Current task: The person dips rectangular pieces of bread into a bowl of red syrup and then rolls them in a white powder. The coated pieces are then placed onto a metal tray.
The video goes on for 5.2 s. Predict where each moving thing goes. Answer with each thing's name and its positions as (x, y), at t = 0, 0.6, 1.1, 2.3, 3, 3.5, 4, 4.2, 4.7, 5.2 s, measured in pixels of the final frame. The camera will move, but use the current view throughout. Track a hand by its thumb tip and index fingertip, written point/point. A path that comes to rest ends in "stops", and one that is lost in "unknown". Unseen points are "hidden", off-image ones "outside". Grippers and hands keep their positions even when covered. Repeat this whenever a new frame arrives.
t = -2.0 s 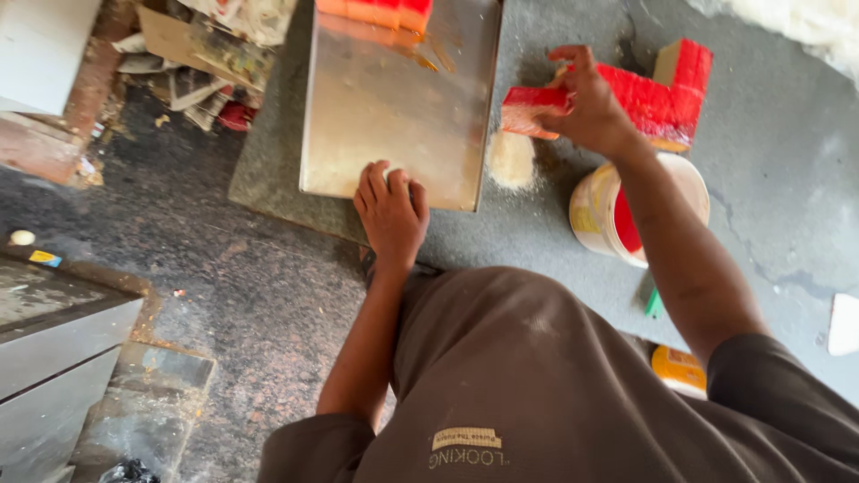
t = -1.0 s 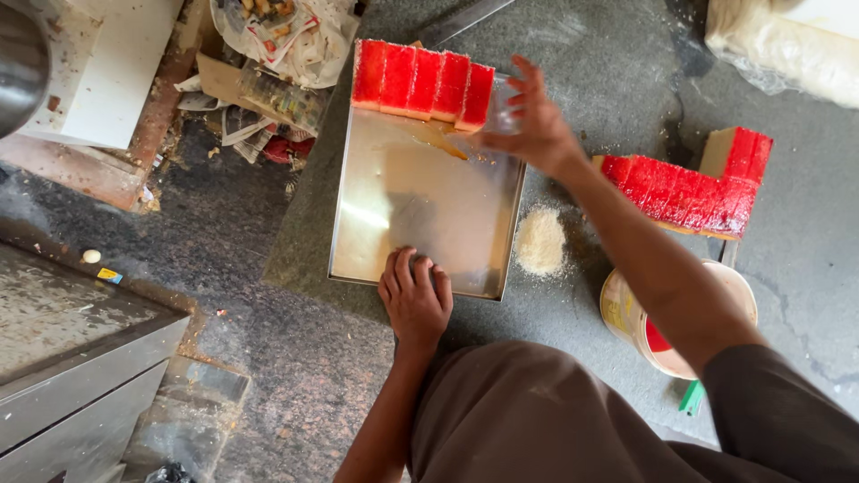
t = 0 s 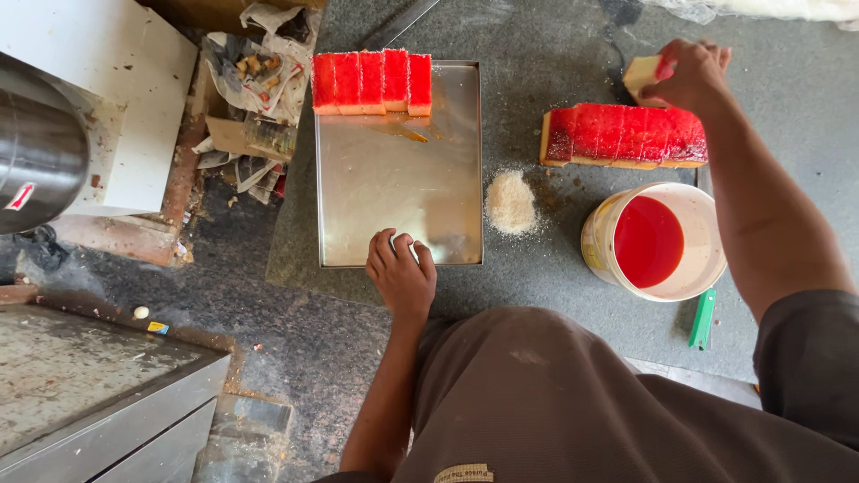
red-topped bread slice: (650, 78) (687, 225) (633, 227) (635, 230) (646, 229) (690, 233) (721, 216) (751, 209) (702, 233) (679, 192)
right hand: (645, 95)/(663, 57) (698, 234)/(686, 200) (607, 245)/(635, 222) (620, 246)/(641, 204) (636, 249)/(652, 223) (689, 229)/(709, 199) (688, 225)/(718, 190) (712, 218)/(745, 189) (691, 230)/(715, 201) (669, 198)/(716, 154)

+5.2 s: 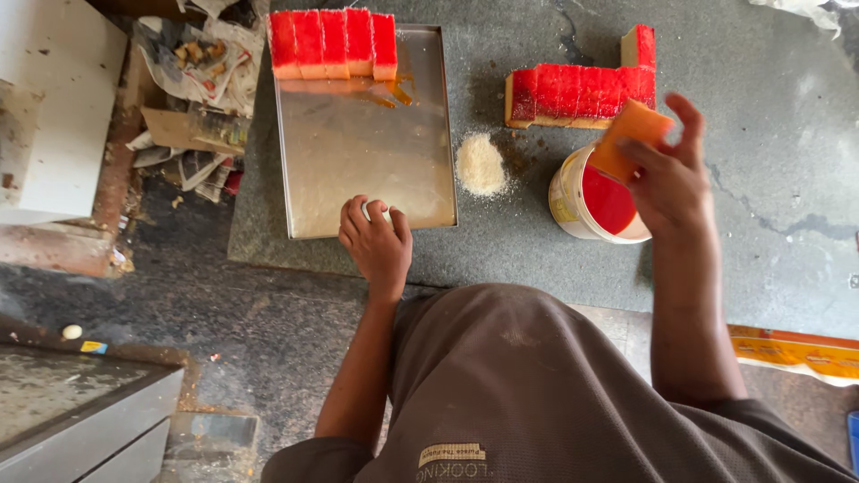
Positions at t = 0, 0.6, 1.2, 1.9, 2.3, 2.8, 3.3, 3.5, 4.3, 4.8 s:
red-topped bread slice: (631, 140) (494, 153) (494, 149) (483, 65) (403, 52) (398, 55) (396, 43) stops
red-topped bread slice: (640, 47) (640, 47) (640, 47) (640, 47) (640, 47) (640, 47) (640, 47) (640, 47) (609, 8) (593, 83)
right hand: (622, 147)/(661, 102) (495, 168)/(522, 116) (520, 156)/(499, 118) (502, 67)/(520, 7) (419, 95)/(441, 15) (409, 98)/(425, 13) (424, 68)/(435, 3) (516, 27)/outside (610, 26)/outside (591, 97)/(599, 55)

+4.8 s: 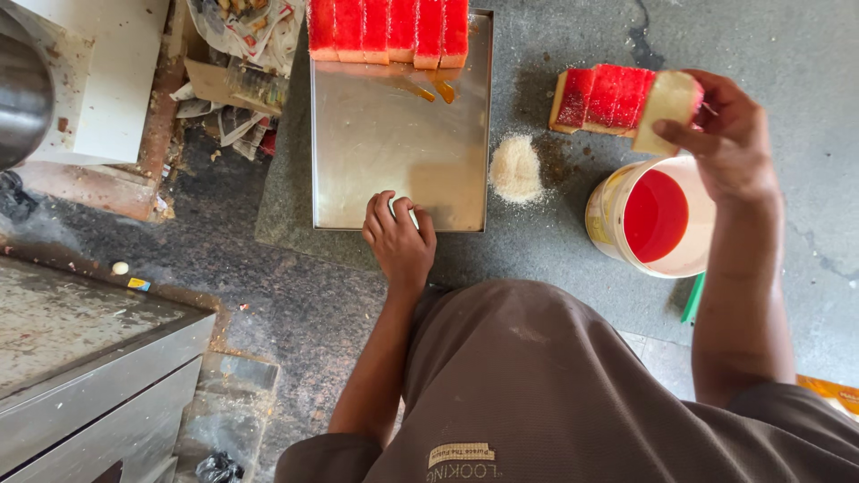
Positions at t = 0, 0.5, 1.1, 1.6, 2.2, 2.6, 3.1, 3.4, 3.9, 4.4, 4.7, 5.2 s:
red-topped bread slice: (667, 113) (683, 211) (639, 203) (633, 204) (629, 209) (630, 210) (634, 210) (642, 211) (633, 209) (630, 201) (638, 209) (701, 210)
right hand: (660, 126)/(678, 79) (686, 221)/(690, 177) (627, 216)/(653, 183) (613, 220)/(625, 197) (607, 227)/(639, 186) (611, 227)/(628, 188) (617, 227)/(634, 191) (639, 213)/(666, 178) (617, 222)/(653, 181) (618, 221)/(642, 186) (630, 226)/(644, 195) (710, 205)/(719, 176)

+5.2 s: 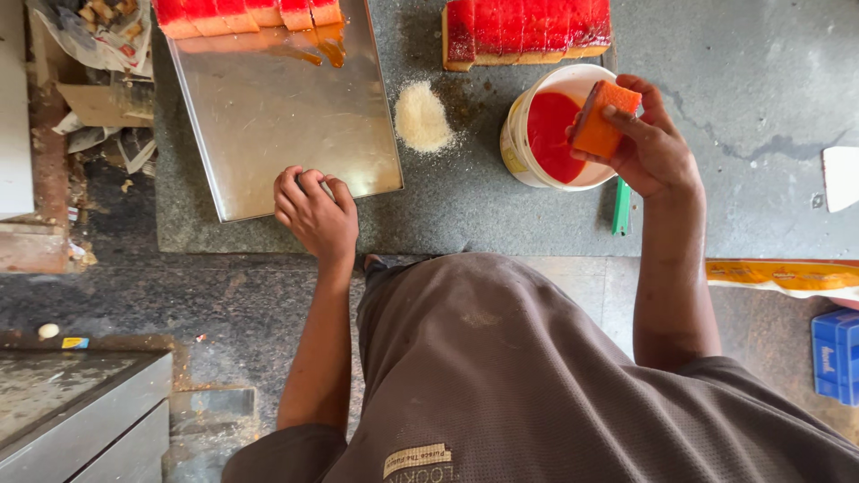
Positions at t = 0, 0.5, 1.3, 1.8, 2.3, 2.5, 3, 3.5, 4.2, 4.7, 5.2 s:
red-topped bread slice: (605, 119) (657, 98) (638, 100) (565, 84) (450, 109) (440, 114) (430, 121) outside outside outside outside
red-topped bread slice with crust: (458, 35) (458, 35) (458, 35) (458, 35) (458, 35) (458, 35) (458, 35) (458, 35) (458, 35) (458, 35) (451, 52)
right hand: (613, 113)/(618, 82) (627, 117)/(660, 60) (624, 124)/(647, 56) (553, 103)/(576, 31) (444, 115)/(465, 51) (441, 129)/(459, 59) (457, 116)/(419, 96) outside (357, 25)/outside (425, 53)/outside (446, 60)/(454, 14)

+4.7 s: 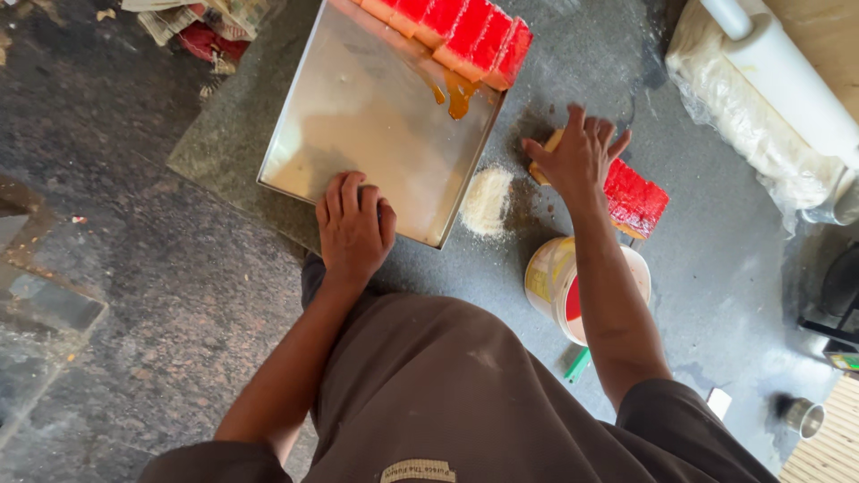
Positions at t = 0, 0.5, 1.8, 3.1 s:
red-topped bread slice with crust: (548, 158) (543, 161) (625, 277) (550, 265)
left hand: (382, 200)/(375, 193) (387, 198)/(379, 193) (411, 237)/(386, 218) (404, 237)/(373, 213)
right hand: (523, 146)/(565, 102) (530, 159)/(561, 132) (627, 275)/(625, 257) (527, 278)/(550, 252)

